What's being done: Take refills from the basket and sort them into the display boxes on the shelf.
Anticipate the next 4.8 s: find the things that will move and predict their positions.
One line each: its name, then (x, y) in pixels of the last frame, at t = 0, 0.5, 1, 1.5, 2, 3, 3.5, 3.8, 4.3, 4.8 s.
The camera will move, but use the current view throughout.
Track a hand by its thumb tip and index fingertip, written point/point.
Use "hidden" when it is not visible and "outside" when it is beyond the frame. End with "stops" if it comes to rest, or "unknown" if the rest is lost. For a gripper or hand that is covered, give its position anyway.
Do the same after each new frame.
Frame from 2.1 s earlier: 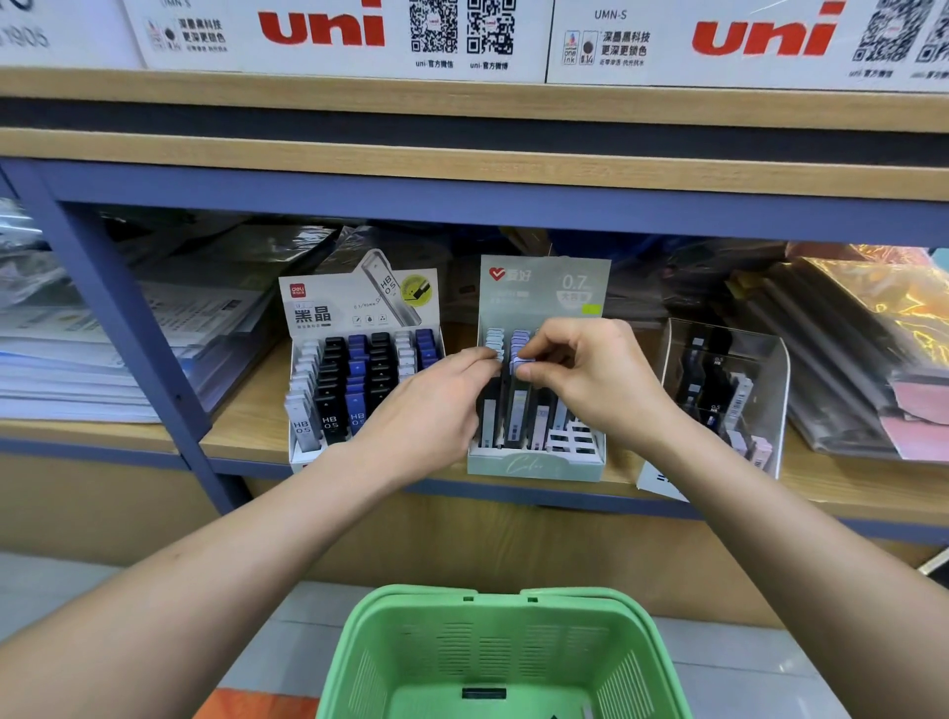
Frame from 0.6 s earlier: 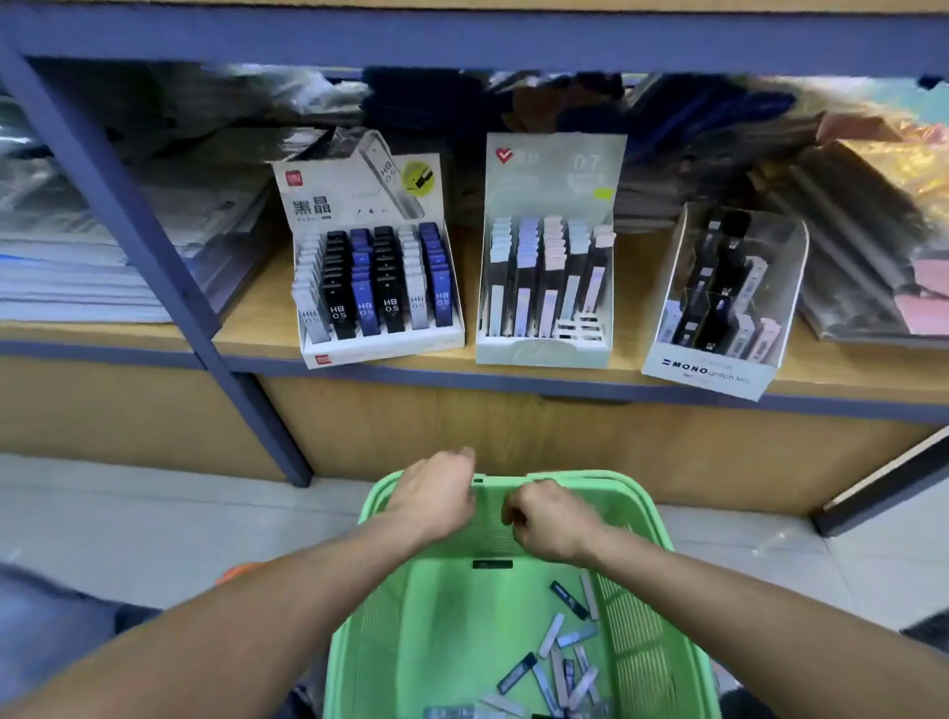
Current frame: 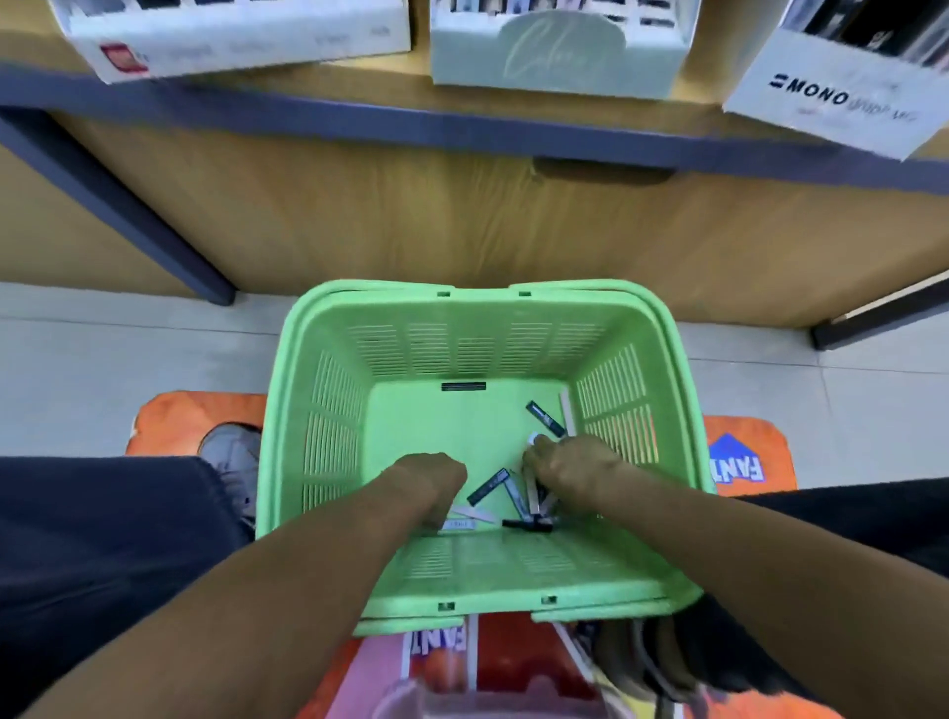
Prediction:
bunch of lead refill cases: hidden hidden hidden (450, 483) (464, 445) (496, 444) (503, 403) (507, 408) (460, 414) (439, 416)
left hand: (434, 515)/(440, 492) (430, 529)/(425, 515) (442, 520)/(439, 515) (438, 496)/(451, 491) (471, 435)/(475, 445) (478, 448)/(482, 445) (500, 406)/(498, 417) (510, 402)/(512, 419) (484, 392)/(480, 407) (453, 409)/(450, 412)
right hand: (559, 500)/(537, 452) (511, 516)/(507, 478) (503, 479)/(506, 478) (510, 477)/(493, 477) (473, 465)/(490, 464) (524, 438)/(551, 409) (543, 431)/(540, 435) (510, 428)/(515, 426) (475, 426)/(485, 409) (476, 402)/(457, 381)

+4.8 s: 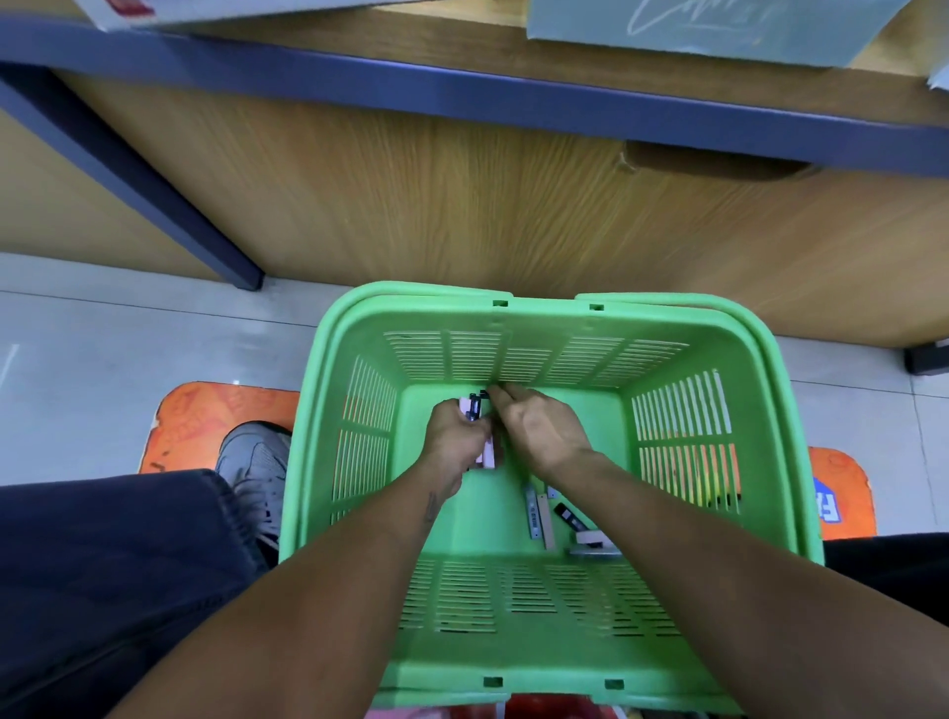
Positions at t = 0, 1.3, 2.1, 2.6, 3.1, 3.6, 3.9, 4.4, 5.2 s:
bunch of lead refill cases: (477, 427) (536, 482) (530, 470) (535, 478) (521, 408) (667, 218) outside outside outside
black lead refill case: (486, 394) (573, 452) (561, 468) (562, 464) (554, 442) (792, 267) outside hidden hidden
left hand: (493, 420)/(490, 424) (539, 511)/(532, 499) (543, 501)/(525, 486) (537, 500)/(532, 498) (571, 412)/(556, 411) (737, 243)/(740, 217) outside outside unknown
right hand: (519, 415)/(498, 388) (593, 460)/(582, 453) (568, 473)/(580, 472) (558, 468)/(572, 475) (545, 431)/(544, 423) (832, 261)/(797, 202) unknown

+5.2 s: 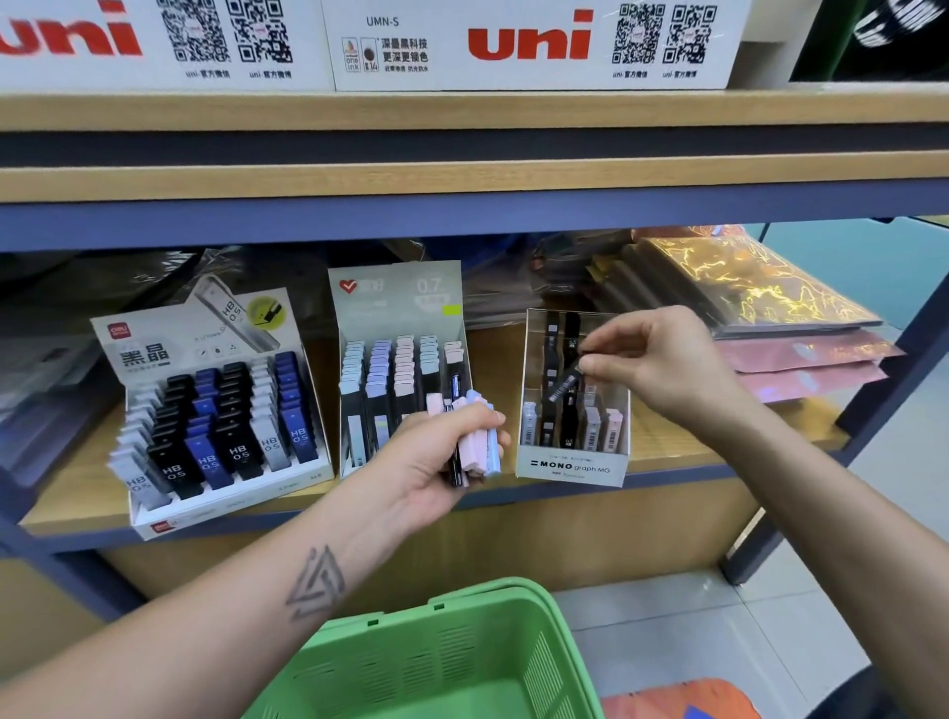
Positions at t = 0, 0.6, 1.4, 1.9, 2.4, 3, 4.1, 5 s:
bunch of lead refill cases: (469, 437) (468, 448) (481, 455) (477, 461) (477, 453) (468, 453) (503, 462) (508, 457)
black lead refill case: (565, 384) (549, 424) hidden hidden hidden hidden hidden hidden
light blue lead refill case: hidden hidden (509, 459) (504, 472) (510, 454) (537, 439) (587, 388) (614, 367)
left hand: (507, 425)/(501, 417) (509, 437)/(501, 425) (522, 446)/(526, 442) (517, 440)/(523, 446) (518, 434)/(516, 433) (516, 449)/(509, 446) (542, 446)/(542, 463) (553, 446)/(546, 455)
right hand: (582, 365)/(581, 350) (550, 411)/(546, 408) (518, 420)/(506, 412) (506, 454)/(507, 441) (509, 481)/(505, 424) (561, 461)/(553, 434) (600, 367)/(599, 356) (627, 348)/(631, 338)

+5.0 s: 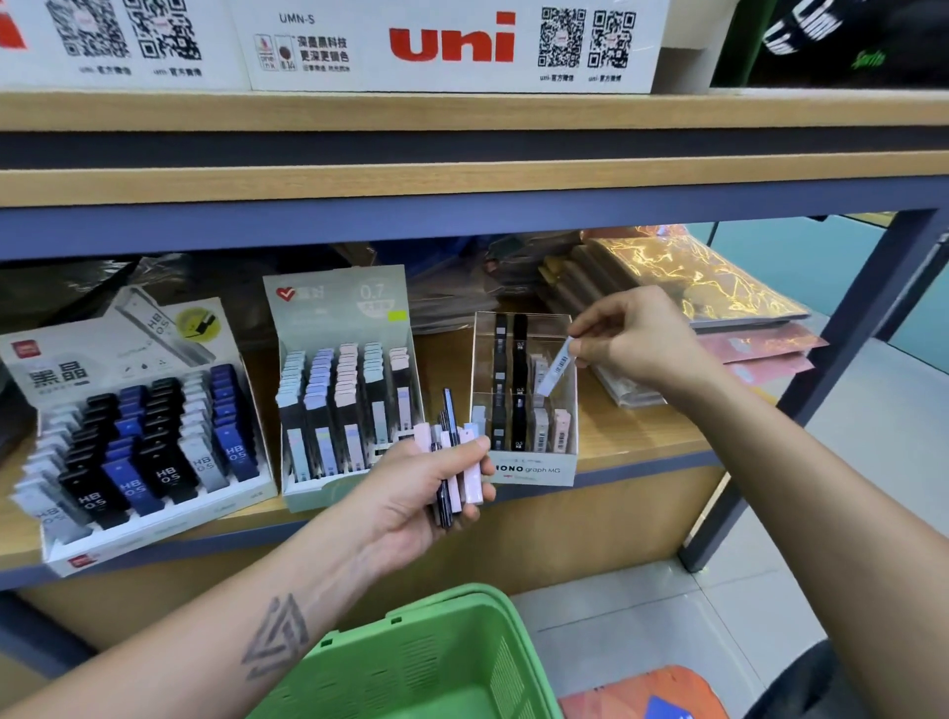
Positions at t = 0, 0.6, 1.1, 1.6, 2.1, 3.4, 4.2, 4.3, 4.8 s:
bunch of lead refill cases: (451, 464) (429, 463) (418, 454) (416, 456) (418, 462) (414, 456) stops
light blue lead refill case: (556, 368) (532, 357) (480, 370) (480, 384) (481, 388) (481, 376) stops
pink lead refill case: (472, 471) (450, 463) (437, 454) (432, 457) (436, 463) (431, 460) stops
black lead refill case: (449, 415) (431, 417) (421, 410) (418, 413) (422, 417) (416, 413) stops
left hand: (495, 451)/(489, 460) (477, 452)/(470, 456) (465, 441)/(458, 444) (461, 443)/(457, 445) (464, 449)/(460, 452) (462, 445)/(458, 449) (460, 444)/(454, 447) stops
right hand: (570, 349)/(572, 338) (549, 338)/(550, 328) (483, 342)/(477, 338) (487, 344)/(481, 340) (489, 355)/(490, 357) (496, 333)/(490, 330) (525, 357)/(489, 336) (525, 357)/(487, 335) (425, 397)/(428, 394)

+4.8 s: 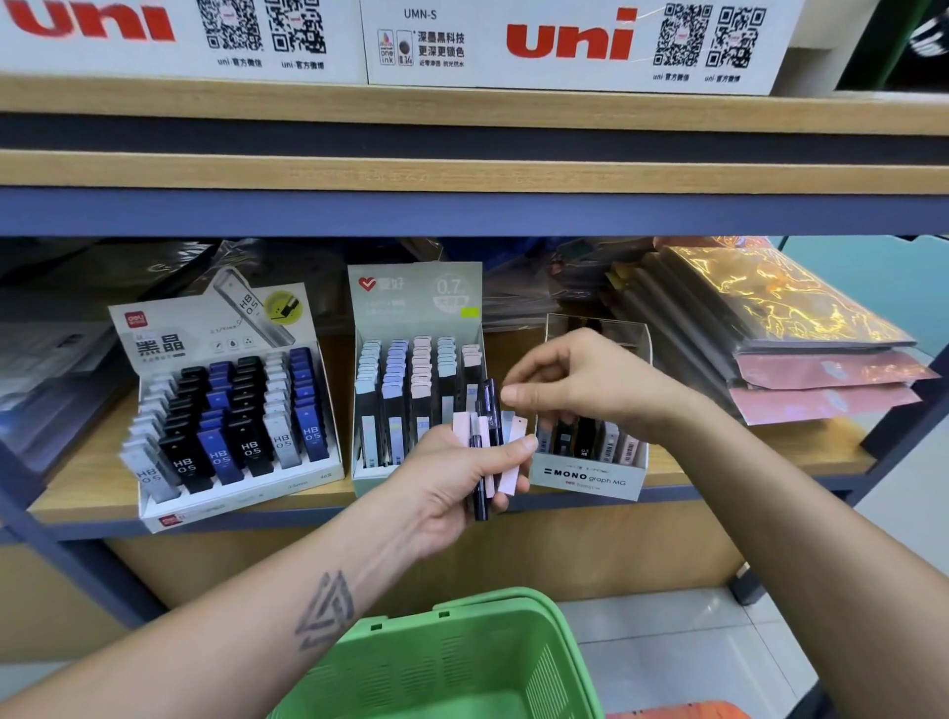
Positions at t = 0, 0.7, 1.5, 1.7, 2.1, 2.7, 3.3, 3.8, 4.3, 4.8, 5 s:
bunch of lead refill cases: (488, 451) (482, 442) (527, 467) (528, 469) (533, 472) (527, 466) (492, 449) (491, 452) (484, 451) (491, 453) (489, 459)
pink lead refill case: (513, 455) (532, 432) (635, 443) stops
light blue lead refill case: hidden (506, 423) (554, 466) (553, 470) (558, 474) (561, 468) (535, 443) (570, 359) (557, 371) stops
black lead refill case: (491, 408) (495, 407) (533, 425) (533, 428) (538, 432) (532, 426) (493, 405) (496, 405) (491, 403) (502, 406) (519, 413)
left hand: (538, 447)/(529, 441) (536, 450)/(525, 444) (577, 474)/(570, 469) (576, 476)/(571, 470) (582, 482)/(579, 475) (576, 474)/(581, 469) (534, 430)/(538, 444) (536, 438)/(532, 449) (531, 437)/(528, 450) (542, 453)/(529, 456) (549, 469)/(534, 464)
right hand: (504, 396)/(506, 394) (552, 412)/(540, 400) (640, 428)/(637, 420) (640, 427)/(635, 420) (647, 435)/(640, 436) (561, 441)/(561, 437) (526, 447)/(532, 452) (584, 335)/(579, 326) (564, 358)/(551, 361) (500, 365)/(497, 377) (526, 394)/(518, 389)

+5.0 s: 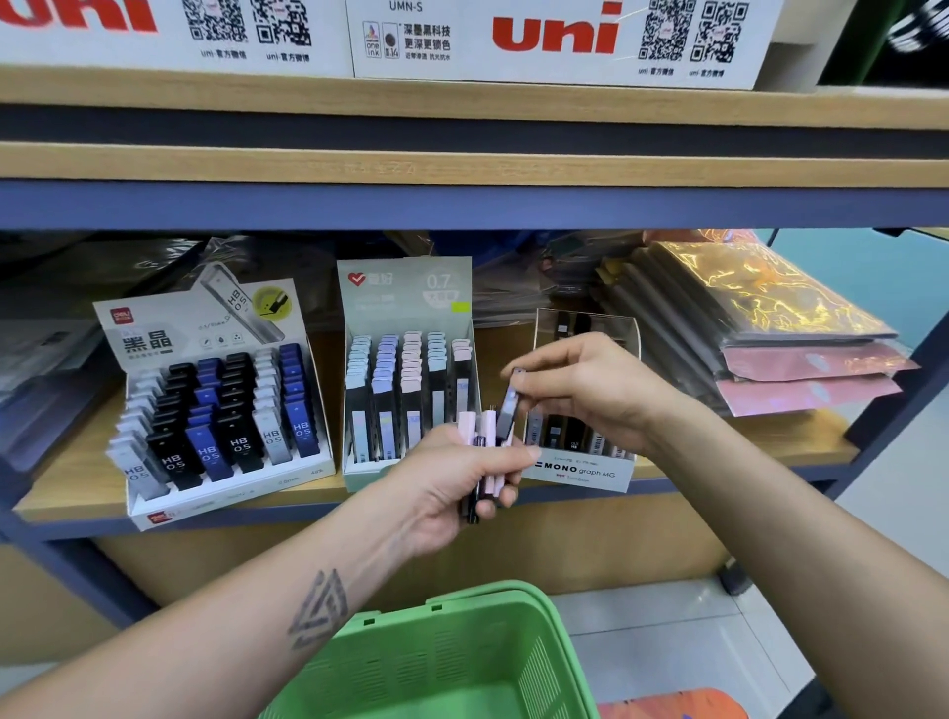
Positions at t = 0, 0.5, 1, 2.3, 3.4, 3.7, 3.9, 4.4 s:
bunch of lead refill cases: (479, 452) (467, 435) (486, 431) (502, 436) (477, 434) (480, 434) (479, 436) (470, 437)
black lead refill case: (509, 406) (539, 413) (590, 370) (610, 294) (544, 322) (546, 333) (545, 335) (544, 321)
left hand: (538, 461)/(524, 456) (521, 424)/(517, 434) (534, 422)/(527, 435) (549, 431)/(541, 445) (523, 427)/(518, 435) (525, 428)/(521, 436) (526, 428)/(521, 435) (514, 436)/(519, 430)
right hand: (515, 387)/(508, 383) (563, 422)/(557, 408) (592, 372)/(586, 341) (619, 279)/(618, 272) (552, 299)/(547, 301) (554, 311)/(549, 311) (552, 310)/(547, 313) (495, 394)/(496, 398)

